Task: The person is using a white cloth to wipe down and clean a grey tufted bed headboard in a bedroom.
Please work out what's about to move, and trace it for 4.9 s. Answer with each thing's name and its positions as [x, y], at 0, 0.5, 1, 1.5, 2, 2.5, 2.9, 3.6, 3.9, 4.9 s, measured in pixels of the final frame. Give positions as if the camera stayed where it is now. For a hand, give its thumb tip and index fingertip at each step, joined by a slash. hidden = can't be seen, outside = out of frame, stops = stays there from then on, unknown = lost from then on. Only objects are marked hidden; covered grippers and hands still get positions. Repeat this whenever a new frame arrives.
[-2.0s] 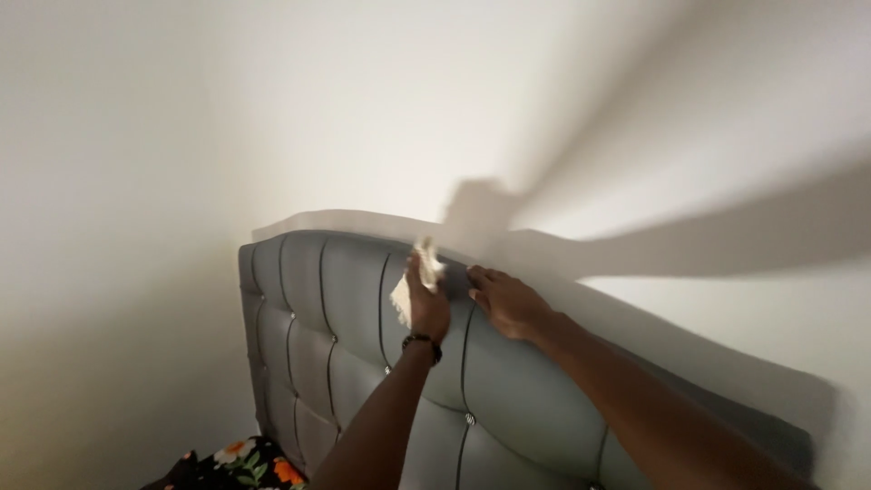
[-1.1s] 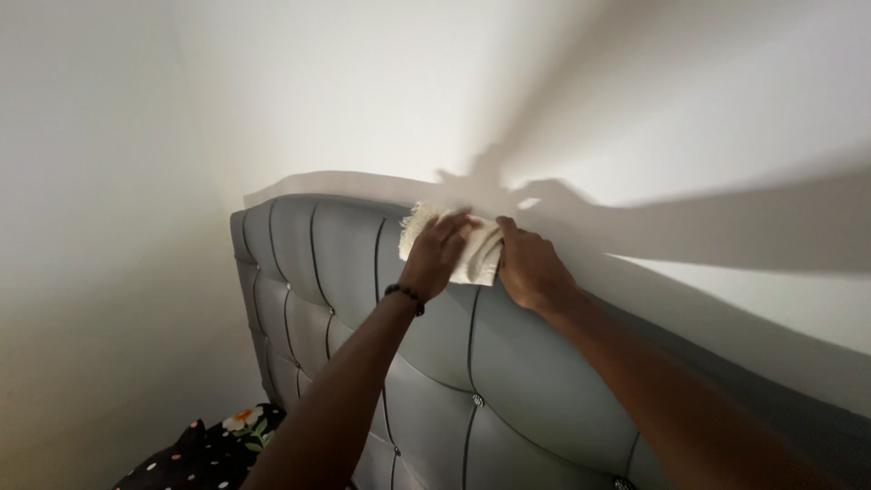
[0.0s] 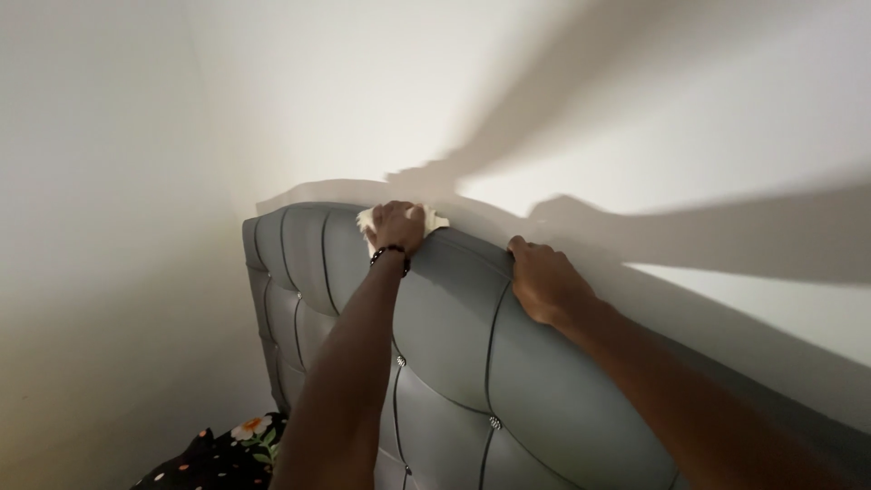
white cloth: [400, 227] [456, 264] [411, 252] [447, 283] [399, 253] [462, 257] [423, 254] [426, 277] [421, 251] [464, 263]
left hand: [418, 208]/[413, 207] [487, 270]/[486, 249] [430, 243]/[420, 229] [465, 302]/[474, 273] [414, 241]/[395, 230] [492, 263]/[490, 243] [454, 242]/[426, 228] [445, 261]/[406, 259] [439, 237]/[408, 230] [494, 255]/[462, 230]
right hand: [525, 272]/[522, 254] [506, 250]/[503, 228] [505, 252]/[507, 241] [489, 243]/[499, 260] [498, 271]/[491, 250] [529, 241]/[529, 236] [521, 251]/[524, 257] [519, 250]/[525, 254] [517, 251]/[522, 256] [524, 247]/[521, 245]

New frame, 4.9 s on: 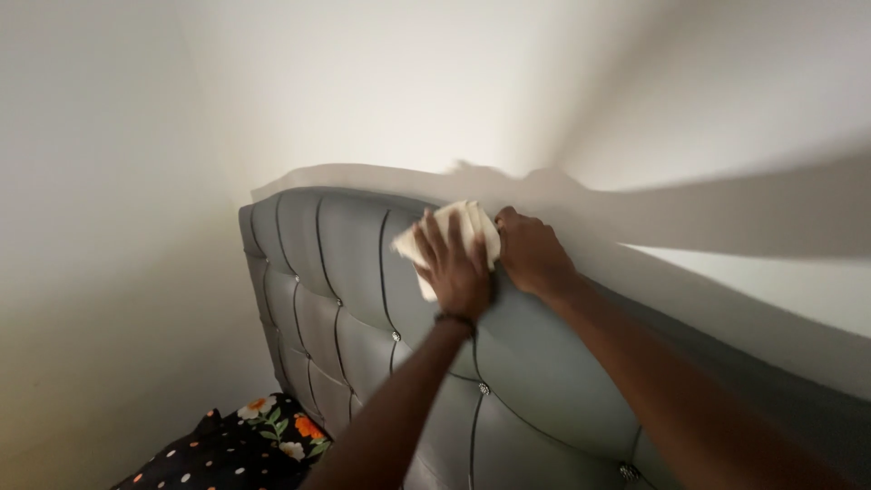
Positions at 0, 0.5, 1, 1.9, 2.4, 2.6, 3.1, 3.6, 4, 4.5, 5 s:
white cloth: [448, 245] [451, 254] [453, 259] [447, 257] [431, 298] [443, 248] [456, 259] [448, 270] [422, 236] [436, 235] [444, 242]
left hand: [477, 237]/[446, 213] [488, 247]/[472, 221] [490, 269]/[481, 240] [472, 242]/[430, 232] [446, 275]/[411, 276] [477, 241]/[449, 214] [499, 262]/[484, 232] [481, 261]/[449, 241] [461, 231]/[446, 207] [465, 228]/[454, 208] [476, 241]/[461, 216]
right hand: [504, 227]/[502, 225] [507, 218]/[508, 203] [508, 205]/[506, 197] [503, 214]/[499, 215] [503, 217]/[501, 218] [501, 219]/[501, 220] [503, 215]/[502, 217] [503, 215]/[502, 216] [504, 215]/[503, 216] [504, 219]/[502, 221] [502, 221]/[500, 225]

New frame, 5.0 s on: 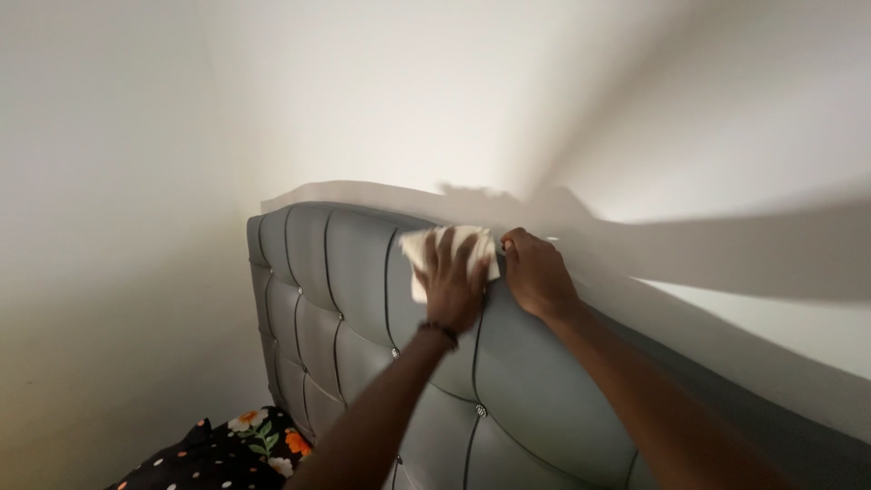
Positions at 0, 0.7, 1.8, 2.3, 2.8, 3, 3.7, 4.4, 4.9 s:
white cloth: [450, 260] [434, 239] [460, 266] [433, 287] [417, 335] [415, 316] [414, 365] [442, 338] [439, 367]
left hand: [481, 261]/[468, 235] [463, 232]/[458, 225] [496, 292]/[493, 262] [467, 288]/[428, 267] [432, 317]/[401, 319] [436, 305]/[401, 297] [425, 347]/[401, 346] [456, 328]/[421, 316] [448, 346]/[419, 351]
right hand: [507, 242]/[506, 246] [503, 245]/[502, 244] [502, 229]/[503, 227] [480, 288]/[478, 256] [469, 310]/[469, 267] [468, 314]/[465, 267] stops

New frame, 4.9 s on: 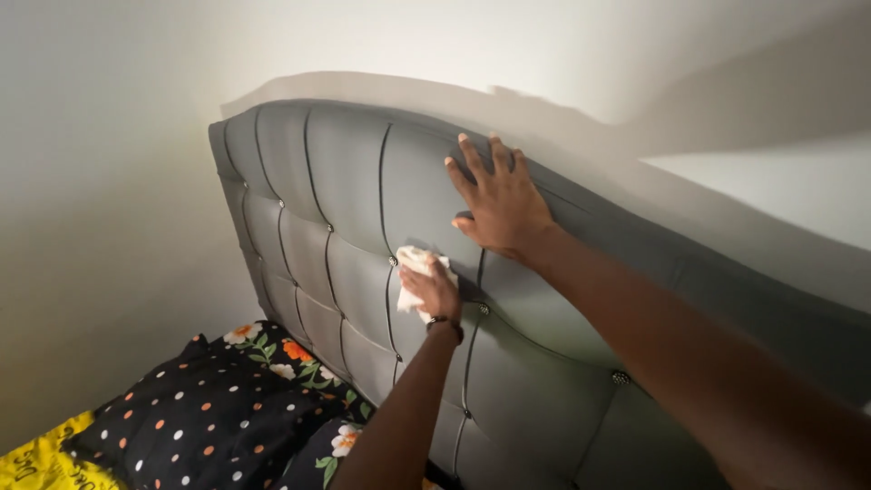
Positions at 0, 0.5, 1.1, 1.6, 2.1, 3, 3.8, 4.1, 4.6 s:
white cloth: [425, 280] [428, 295] [445, 287] [487, 313] [475, 231] [425, 245] [463, 151] [470, 147] [471, 155]
left hand: [434, 259]/[403, 266] [432, 271]/[404, 282] [464, 272]/[424, 269] [507, 311]/[479, 297] [500, 220]/[463, 198] [427, 215]/[396, 225] [517, 127]/[503, 120] [524, 135]/[518, 134] [515, 141]/[514, 140]
right hand: [457, 224]/[451, 161] [461, 230]/[456, 167] [464, 230]/[450, 174] [466, 234]/[448, 180] [500, 171]/[492, 135] [536, 167]/[524, 141] [552, 160]/[551, 124] [558, 156]/[556, 115] [534, 169]/[537, 138]

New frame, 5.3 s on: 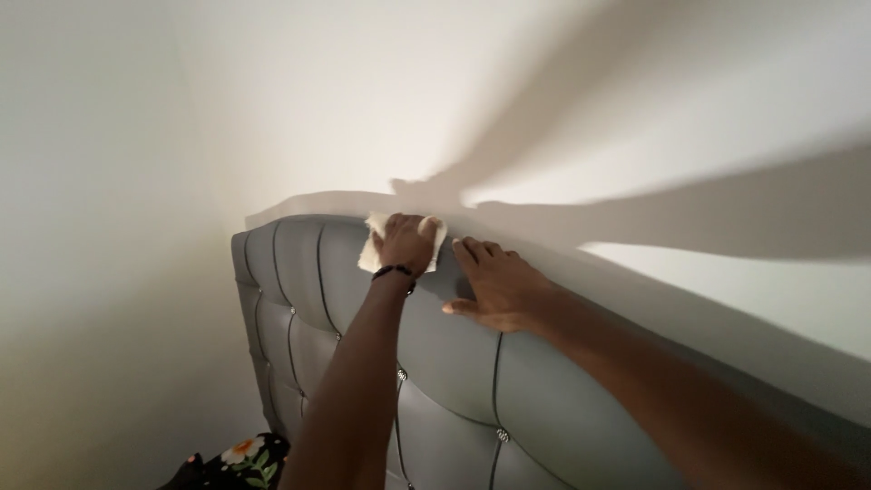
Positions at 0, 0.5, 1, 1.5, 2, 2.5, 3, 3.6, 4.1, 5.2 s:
white cloth: [401, 242] [432, 263] [395, 256] [387, 261] [394, 261] [418, 263] [440, 277] [443, 284] [448, 267] [462, 271]
left hand: [432, 225]/[428, 221] [473, 262]/[469, 243] [424, 232]/[412, 225] [415, 234]/[401, 225] [428, 236]/[419, 227] [447, 248]/[425, 227] [463, 259]/[437, 243] [468, 270]/[443, 251] [506, 280]/[492, 243] [443, 247]/[441, 241]
right hand: [442, 308]/[461, 239] [473, 222]/[471, 235] [457, 233]/[467, 231] [456, 233]/[466, 233] [464, 236]/[475, 233] [465, 240]/[473, 239] [465, 240]/[476, 238] [461, 233]/[469, 232] [466, 227]/[466, 222] [456, 289]/[478, 269]

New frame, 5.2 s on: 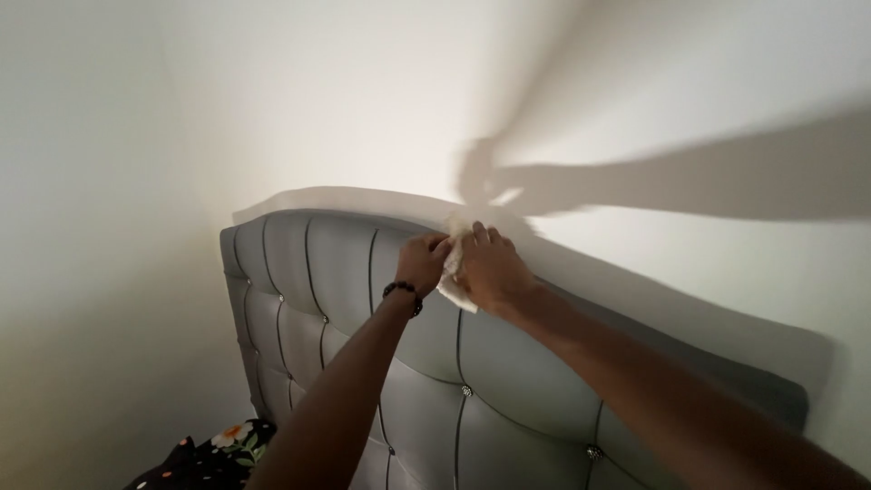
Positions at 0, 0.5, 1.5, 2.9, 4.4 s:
white cloth: [464, 265] [485, 277] [494, 284] [464, 349] [467, 418]
left hand: [446, 243]/[444, 239] [437, 255]/[444, 242] [436, 261]/[440, 244] [389, 340]/[388, 291] [417, 474]/[411, 412]
right hand: [459, 281]/[478, 264] [471, 286]/[477, 261] [477, 316]/[466, 279] [468, 396]/[443, 363] outside/[446, 431]

